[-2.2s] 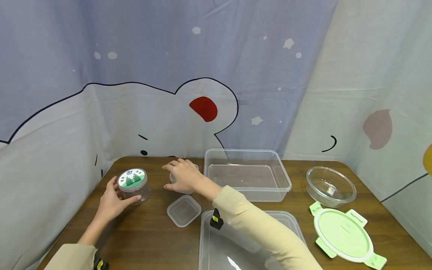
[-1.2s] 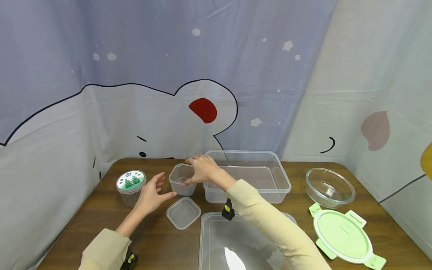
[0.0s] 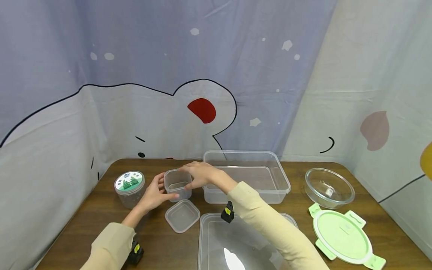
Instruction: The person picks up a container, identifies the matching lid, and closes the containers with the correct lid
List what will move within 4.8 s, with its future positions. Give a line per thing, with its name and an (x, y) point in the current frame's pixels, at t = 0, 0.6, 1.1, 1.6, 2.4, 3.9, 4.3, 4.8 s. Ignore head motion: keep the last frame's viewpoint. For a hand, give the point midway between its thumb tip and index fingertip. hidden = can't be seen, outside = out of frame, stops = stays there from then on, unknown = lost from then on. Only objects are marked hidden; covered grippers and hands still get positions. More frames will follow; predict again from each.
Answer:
small clear square lid: (182, 215) (182, 215) (182, 215) (182, 215) (180, 220) (188, 181) (179, 164) (173, 173)
right hand: (182, 178) (186, 192) (188, 200) (189, 201) (182, 198) (193, 169) (191, 160) (185, 171)

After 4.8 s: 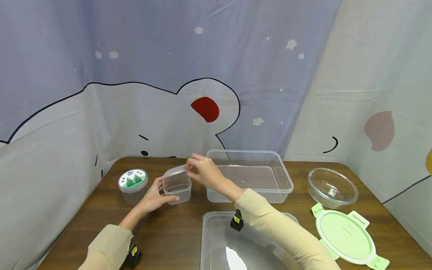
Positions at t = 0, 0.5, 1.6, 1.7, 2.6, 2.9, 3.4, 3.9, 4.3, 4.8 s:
small clear square lid: (176, 171) (176, 177) (176, 181) stops
right hand: (188, 169) (187, 180) (171, 179) (171, 179) (171, 182) stops

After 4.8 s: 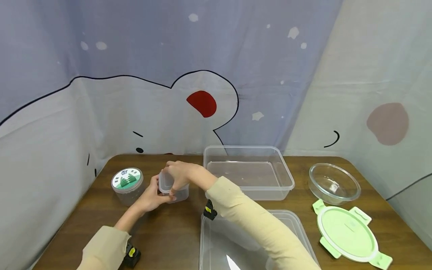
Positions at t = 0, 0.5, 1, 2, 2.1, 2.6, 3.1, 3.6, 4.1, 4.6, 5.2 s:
large clear rectangular container: (248, 173) (248, 173) (248, 173) (248, 173) (248, 173) (248, 173) (248, 175) (249, 179) (252, 184) (255, 187) (261, 187)
left hand: (170, 184) (169, 184) (167, 182) (172, 204) (175, 205) (202, 198) (209, 183) (209, 186) (208, 191) (203, 196) (199, 217)
right hand: (167, 183) (166, 181) (164, 183) (200, 180) (209, 179) (256, 172) (287, 172) (288, 176) (291, 179) (297, 185) (296, 214)

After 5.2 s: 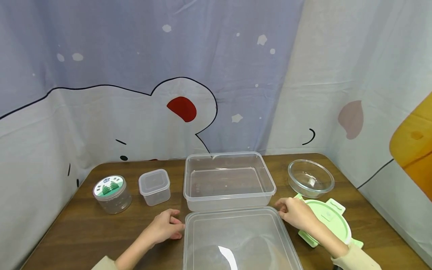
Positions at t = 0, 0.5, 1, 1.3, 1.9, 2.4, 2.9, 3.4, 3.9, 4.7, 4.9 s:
large clear rectangular lid: (239, 246) (239, 246) (239, 246) (239, 246) (241, 246) (242, 242) (242, 230) (241, 219) (239, 199) (237, 170) (235, 162)
left hand: (182, 218) (185, 225) (185, 226) (185, 226) (186, 227) (185, 221) (185, 207) (183, 195) (181, 180) (177, 165) (176, 162)
right hand: (276, 209) (278, 214) (276, 214) (276, 215) (279, 215) (282, 208) (285, 195) (287, 181) (289, 164) (297, 152) (294, 153)

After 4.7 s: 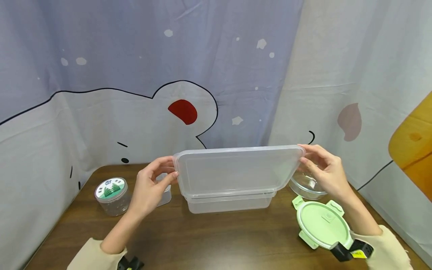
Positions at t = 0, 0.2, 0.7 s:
large clear rectangular lid: (237, 171) (235, 163) (235, 158)
right hand: (297, 154) (293, 155) (283, 156)

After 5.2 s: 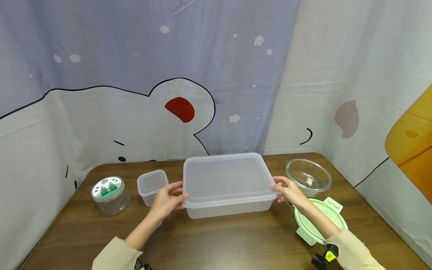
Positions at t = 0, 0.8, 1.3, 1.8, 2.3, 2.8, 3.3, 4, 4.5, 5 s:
left hand: (185, 188) (187, 165) (199, 163) (200, 165) (200, 166) (201, 166) (200, 166) (201, 166) (203, 169) (207, 180)
right hand: (270, 181) (263, 159) (247, 160) unknown

